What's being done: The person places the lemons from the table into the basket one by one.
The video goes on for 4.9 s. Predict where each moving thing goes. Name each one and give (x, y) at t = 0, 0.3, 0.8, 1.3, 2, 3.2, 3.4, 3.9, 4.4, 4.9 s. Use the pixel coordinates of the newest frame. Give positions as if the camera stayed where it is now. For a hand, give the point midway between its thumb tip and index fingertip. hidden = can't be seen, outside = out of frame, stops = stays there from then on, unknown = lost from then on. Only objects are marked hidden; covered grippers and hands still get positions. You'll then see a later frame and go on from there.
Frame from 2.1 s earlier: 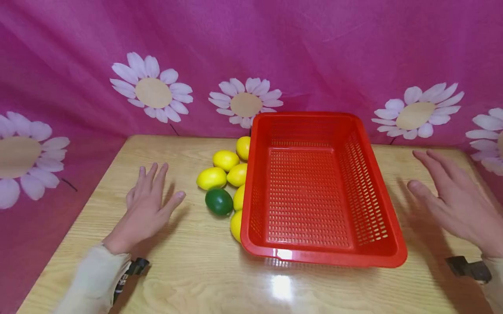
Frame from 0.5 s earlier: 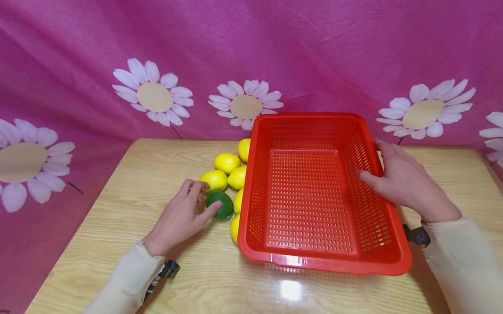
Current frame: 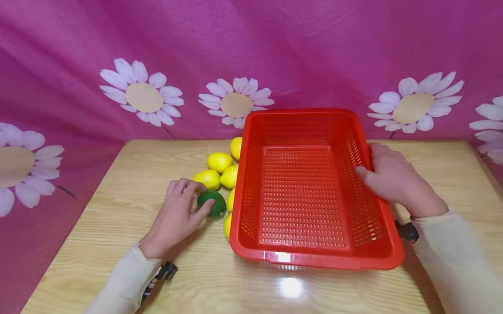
dark green lemon: (211, 204) (211, 204) (213, 206) (213, 206) (214, 207) (184, 201) (179, 199) (192, 188) (213, 187) (233, 190)
left hand: (214, 197) (224, 203) (228, 206) (228, 207) (230, 207) (202, 201) (197, 198) (212, 188) (233, 188) (249, 190)

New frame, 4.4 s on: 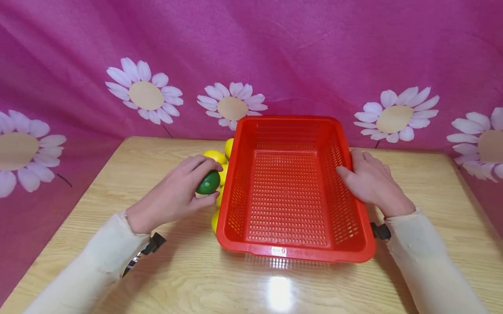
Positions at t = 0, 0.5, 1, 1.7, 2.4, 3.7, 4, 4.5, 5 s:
dark green lemon: (207, 181) (225, 185) (244, 193) (261, 207) (263, 215) (258, 228) stops
left hand: (225, 184) (240, 186) (258, 196) (274, 210) (274, 219) (277, 223) (278, 221) (273, 204) (247, 189)

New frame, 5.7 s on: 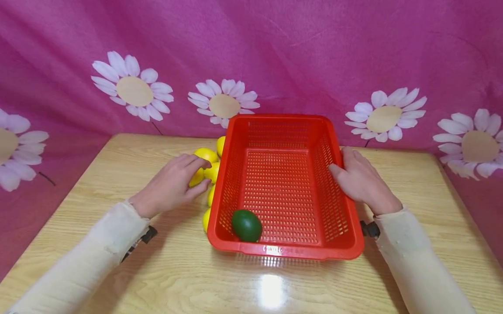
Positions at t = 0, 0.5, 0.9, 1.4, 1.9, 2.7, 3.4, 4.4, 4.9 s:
yellow lemon: (193, 176) (193, 176) (193, 175) (191, 178) (191, 178) (186, 177) (186, 165) (205, 159) (222, 162)
left hand: (215, 175) (209, 171) (207, 173) (206, 179) (206, 181) (201, 177) (202, 166) (222, 160) (237, 162)

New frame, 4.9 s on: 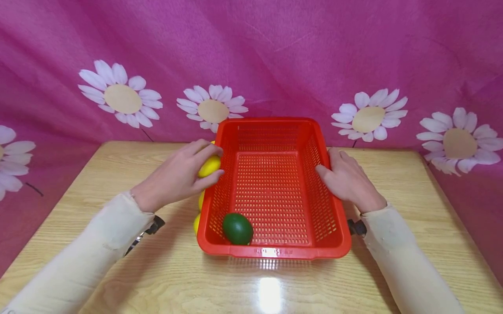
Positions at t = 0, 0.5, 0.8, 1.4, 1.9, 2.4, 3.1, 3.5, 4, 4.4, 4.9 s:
yellow lemon: (208, 166) (223, 170) (234, 172) (242, 184) (248, 193) (248, 200) stops
left hand: (226, 166) (241, 171) (250, 174) (258, 187) (262, 197) (263, 202) (262, 207) (262, 206) (262, 206) stops

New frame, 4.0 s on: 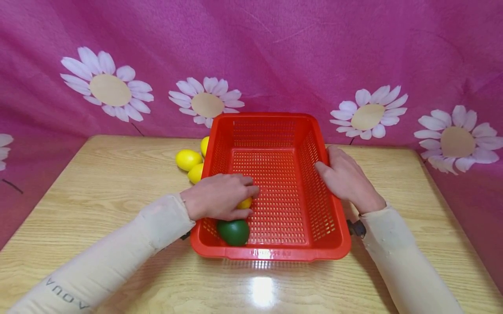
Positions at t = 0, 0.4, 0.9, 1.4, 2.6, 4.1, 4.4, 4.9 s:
left hand: (258, 205) (258, 203) (258, 201) (259, 197) (222, 190) (210, 214) (212, 218) (219, 221)

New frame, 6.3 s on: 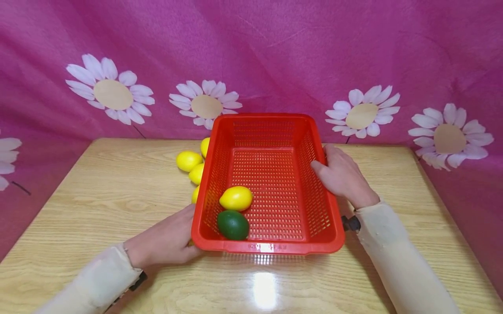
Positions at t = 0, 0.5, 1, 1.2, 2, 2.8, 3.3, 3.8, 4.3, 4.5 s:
yellow lemon: hidden hidden hidden hidden (182, 217) (173, 195) (182, 183) (195, 177) (211, 181) (217, 183)
left hand: (226, 224) (223, 226) (223, 226) (219, 226) (204, 212) (194, 190) (203, 180) (213, 175) (228, 179) (235, 182)

